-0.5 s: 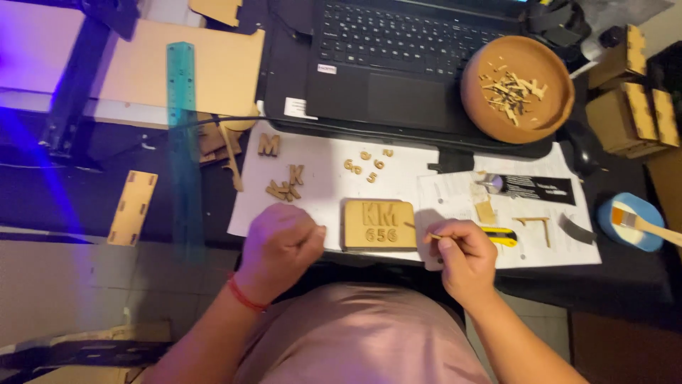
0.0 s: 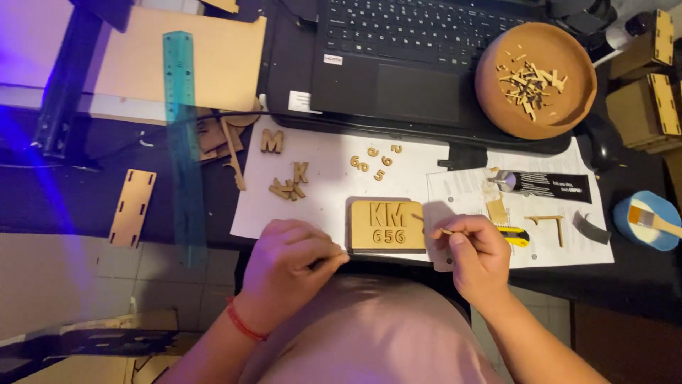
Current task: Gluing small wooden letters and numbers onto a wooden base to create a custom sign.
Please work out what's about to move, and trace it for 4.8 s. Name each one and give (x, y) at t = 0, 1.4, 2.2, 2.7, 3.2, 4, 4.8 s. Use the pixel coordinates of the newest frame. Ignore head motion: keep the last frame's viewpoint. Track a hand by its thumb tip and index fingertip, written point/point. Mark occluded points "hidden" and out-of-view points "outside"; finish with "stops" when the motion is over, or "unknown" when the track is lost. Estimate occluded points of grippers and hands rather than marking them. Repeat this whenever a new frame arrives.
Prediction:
thin wooden stick: (433, 225) (499, 231) (468, 236) (455, 246) (432, 247) (411, 264) (412, 268)
left hand: (350, 255)/(339, 258) (395, 290)/(414, 236) (372, 268)/(369, 196) (372, 266)/(371, 176) (371, 273)/(387, 207) (374, 270)/(387, 229) (385, 264)/(388, 234)
right hand: (455, 233)/(449, 233) (511, 236)/(503, 229) (485, 240)/(479, 237) (467, 253)/(461, 250) (444, 261)/(443, 265) (420, 261)/(419, 260) (421, 263)/(422, 264)

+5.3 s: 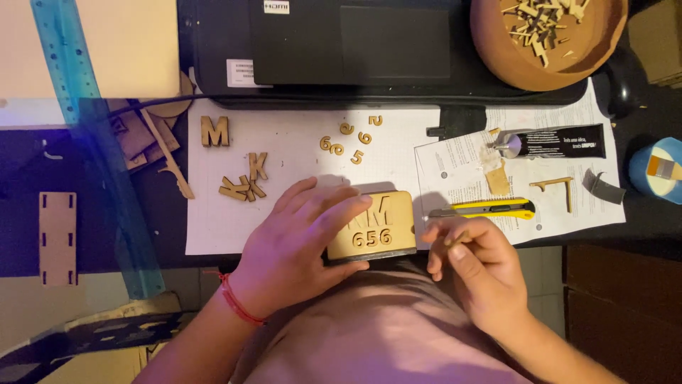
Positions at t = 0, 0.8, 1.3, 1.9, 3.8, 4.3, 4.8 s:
thin wooden stick: (453, 244) (432, 221) (421, 224) hidden hidden hidden hidden
round wooden disc: hidden hidden hidden hidden (368, 198) (350, 202) (358, 203)
left hand: (366, 265)/(364, 202) (322, 248)/(352, 197) (340, 242)/(359, 199) (351, 226)/(373, 193) (380, 222)/(373, 169) (363, 224)/(352, 167) (368, 229)/(357, 173)
right hand: (455, 250)/(451, 246) (435, 234)/(429, 236) (434, 221)/(424, 217) (422, 233)/(410, 234) unknown

